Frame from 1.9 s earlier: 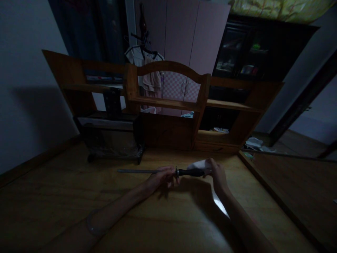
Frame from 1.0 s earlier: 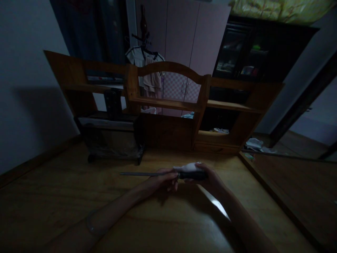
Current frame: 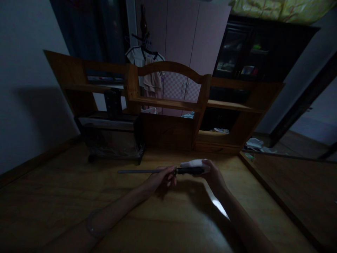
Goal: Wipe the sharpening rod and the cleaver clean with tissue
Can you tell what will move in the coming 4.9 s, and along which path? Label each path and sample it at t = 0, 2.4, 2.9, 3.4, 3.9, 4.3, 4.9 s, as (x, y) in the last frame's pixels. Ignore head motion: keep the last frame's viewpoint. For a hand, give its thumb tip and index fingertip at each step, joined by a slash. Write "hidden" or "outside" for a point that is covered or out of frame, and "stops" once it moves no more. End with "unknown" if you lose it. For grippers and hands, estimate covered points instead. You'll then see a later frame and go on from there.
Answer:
sharpening rod with black handle: (162, 171) (153, 166) (163, 171) (162, 171) (160, 168) (159, 167) (164, 172)
white tissue: (194, 164) (199, 165) (187, 167) (194, 166) (197, 164) (202, 164) (187, 170)
left hand: (174, 166)/(170, 178) (166, 159)/(165, 171) (174, 166)/(169, 180) (175, 166)/(175, 177) (172, 164)/(172, 173) (172, 163)/(173, 171) (177, 168)/(178, 180)
right hand: (204, 160)/(201, 162) (206, 162)/(205, 162) (197, 164)/(192, 164) (202, 163)/(201, 163) (205, 160)/(203, 163) (208, 159)/(206, 163) (196, 166)/(192, 167)

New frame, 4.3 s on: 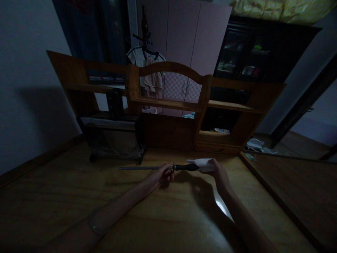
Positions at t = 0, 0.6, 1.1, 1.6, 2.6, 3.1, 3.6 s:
sharpening rod with black handle: (160, 167) (164, 172) (163, 172) (160, 170) (163, 173) stops
white tissue: (202, 164) (187, 170) (197, 168) (202, 167) (187, 171) (187, 170) hidden
left hand: (172, 163)/(174, 171) (177, 168)/(179, 180) (177, 168)/(177, 176) (174, 167)/(175, 174) (177, 171)/(177, 178) (178, 170)/(177, 177) (178, 169)/(177, 173)
right hand: (209, 159)/(206, 163) (196, 166)/(193, 167) (206, 163)/(204, 165) (210, 161)/(207, 164) (196, 167)/(195, 168) (196, 166)/(194, 168) unknown

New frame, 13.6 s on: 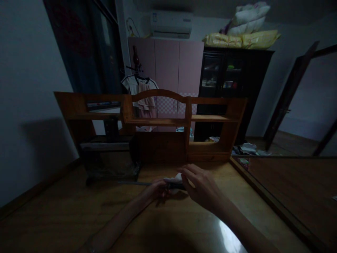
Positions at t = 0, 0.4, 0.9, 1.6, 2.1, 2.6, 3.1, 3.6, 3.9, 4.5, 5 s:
sharpening rod with black handle: (153, 184) (156, 186) (156, 188) (156, 188) (156, 187) (156, 185) (158, 184) (156, 182) (157, 187) (157, 188) (157, 192)
white tissue: (176, 180) (181, 184) (174, 191) (178, 183) (173, 189) (174, 188) (182, 182) (194, 173) (185, 174) (175, 179) (170, 186)
left hand: (167, 183)/(169, 185) (168, 187)/(173, 187) (170, 189)/(174, 182) (171, 188)/(174, 178) (170, 187)/(174, 177) (170, 186)/(175, 179) (168, 180)/(174, 179) (166, 179)/(170, 179) (171, 183)/(174, 180) (173, 188)/(174, 180) (174, 194)/(176, 185)
right hand: (185, 179)/(177, 175) (186, 178)/(182, 164) (178, 192)/(174, 183) (184, 184)/(184, 187) (180, 192)/(176, 187) (176, 190)/(171, 192) (184, 177)/(180, 188) (198, 167)/(195, 176) (189, 175)/(183, 172) (180, 184)/(174, 174) (177, 189)/(169, 179)

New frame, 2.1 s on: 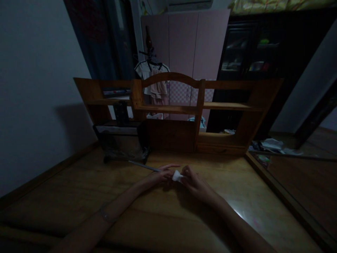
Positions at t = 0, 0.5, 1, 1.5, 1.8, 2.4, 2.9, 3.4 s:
white tissue: (177, 176) (178, 175) (188, 171) (201, 164) (191, 163) (180, 167) (174, 173) (176, 175)
left hand: (174, 174)/(180, 166) (175, 173)/(180, 168) (173, 168)/(180, 167) (171, 166)/(176, 167) (176, 170)/(180, 168) (177, 175)/(180, 169) (178, 181)/(181, 174) (178, 182)/(178, 171)
right hand: (184, 180)/(181, 175) (181, 178)/(175, 179) (189, 166)/(185, 176) (206, 159)/(202, 168) (195, 165)/(189, 161) (185, 173)/(180, 163) (181, 177)/(174, 167) (181, 181)/(176, 167)

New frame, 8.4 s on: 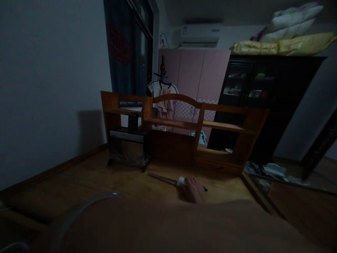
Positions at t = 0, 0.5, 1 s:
sharpening rod with black handle: (176, 183) (177, 183) (188, 183)

